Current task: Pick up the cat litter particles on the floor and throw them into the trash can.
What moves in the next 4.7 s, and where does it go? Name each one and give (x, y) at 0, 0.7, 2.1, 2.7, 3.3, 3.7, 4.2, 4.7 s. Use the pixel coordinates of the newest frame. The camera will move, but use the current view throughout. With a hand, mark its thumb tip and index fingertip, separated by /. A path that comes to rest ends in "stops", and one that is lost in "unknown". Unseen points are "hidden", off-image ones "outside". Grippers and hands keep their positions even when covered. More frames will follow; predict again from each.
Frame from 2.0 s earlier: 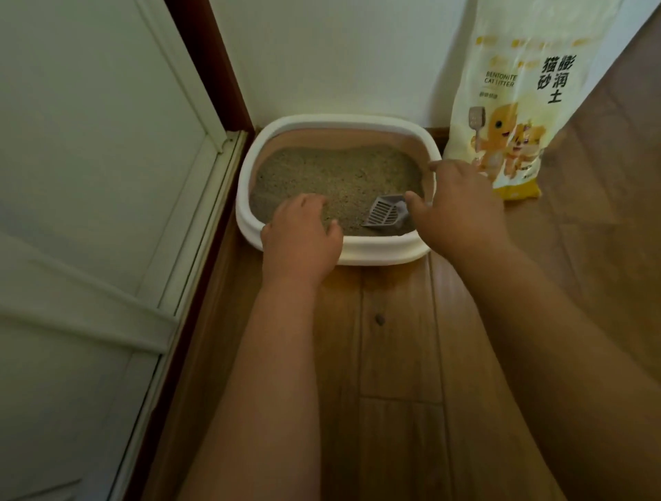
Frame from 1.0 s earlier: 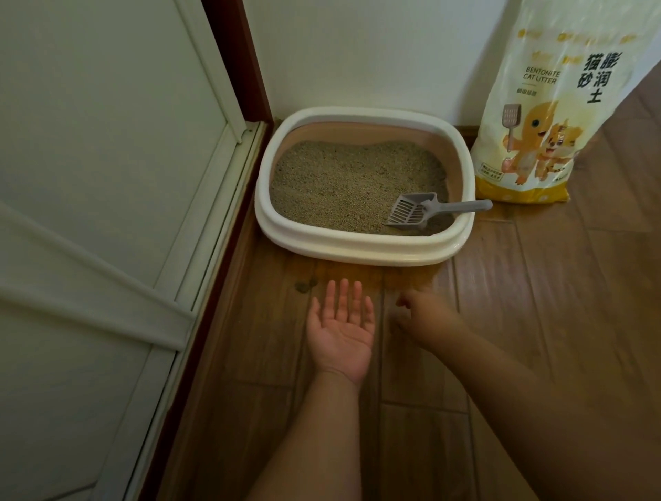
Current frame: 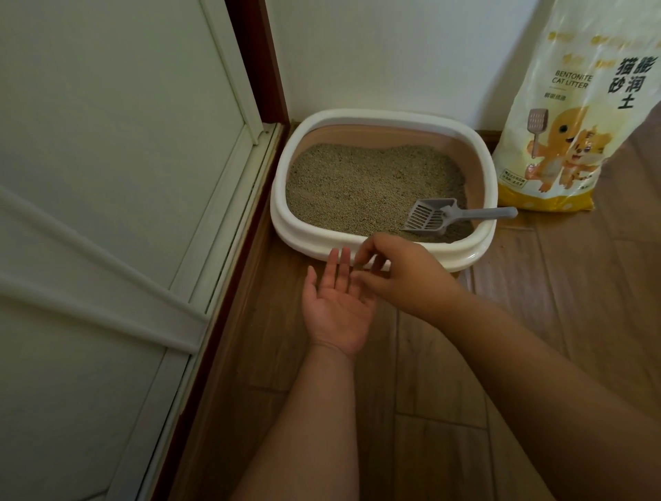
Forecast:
clump of grey-brown cat litter particles: hidden (276, 276) hidden (274, 276) (279, 274) (287, 270) (325, 258) (359, 238)
left hand: (320, 265)/(347, 251) (265, 254)/(272, 250) (274, 247)/(300, 230) (253, 249)/(273, 230) (258, 246)/(279, 228) (268, 242)/(286, 224) (305, 231)/(325, 210) (337, 206)/(358, 186)
right hand: (355, 276)/(361, 263) (336, 292)/(330, 288) (301, 285)/(295, 273) (319, 307)/(312, 294) (335, 312)/(327, 308) (342, 266)/(334, 255) (336, 258)/(325, 242) (407, 192)/(398, 180)

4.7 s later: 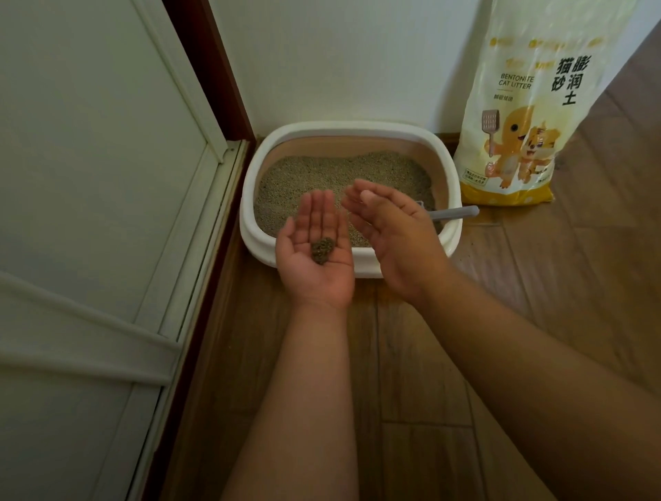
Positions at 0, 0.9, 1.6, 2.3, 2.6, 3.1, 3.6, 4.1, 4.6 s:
clump of grey-brown cat litter particles: (322, 250) (245, 249) (241, 254) (299, 260) (324, 262) (355, 242) (370, 193) outside hidden
left hand: (299, 220)/(319, 199) (220, 218)/(238, 197) (216, 222)/(233, 200) (281, 225)/(298, 206) (304, 230)/(324, 208) (333, 208)/(356, 186) (338, 150)/(372, 124) unknown
right hand: (366, 201)/(357, 190) (362, 334)/(379, 300) (354, 339)/(350, 311) (372, 325)/(373, 321) (333, 252)/(335, 246) (423, 183)/(396, 176) (470, 117)/(426, 118) unknown

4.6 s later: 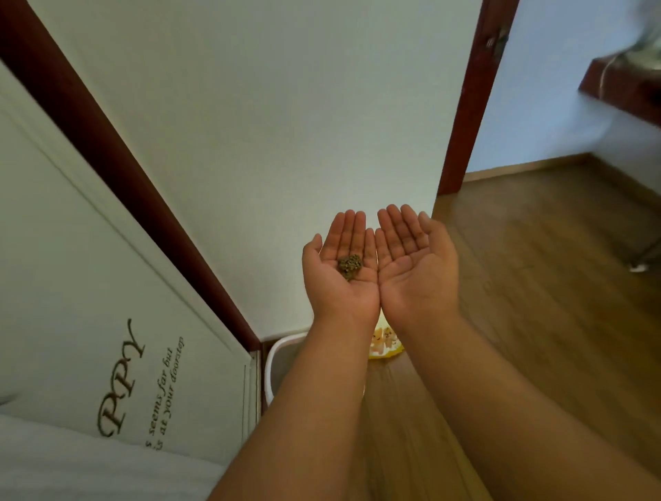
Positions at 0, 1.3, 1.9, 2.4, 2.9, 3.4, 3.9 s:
clump of grey-brown cat litter particles: (349, 267) outside outside outside outside outside outside
left hand: (325, 234)/(348, 215) outside outside outside outside outside outside
right hand: (414, 219)/(395, 211) outside unknown

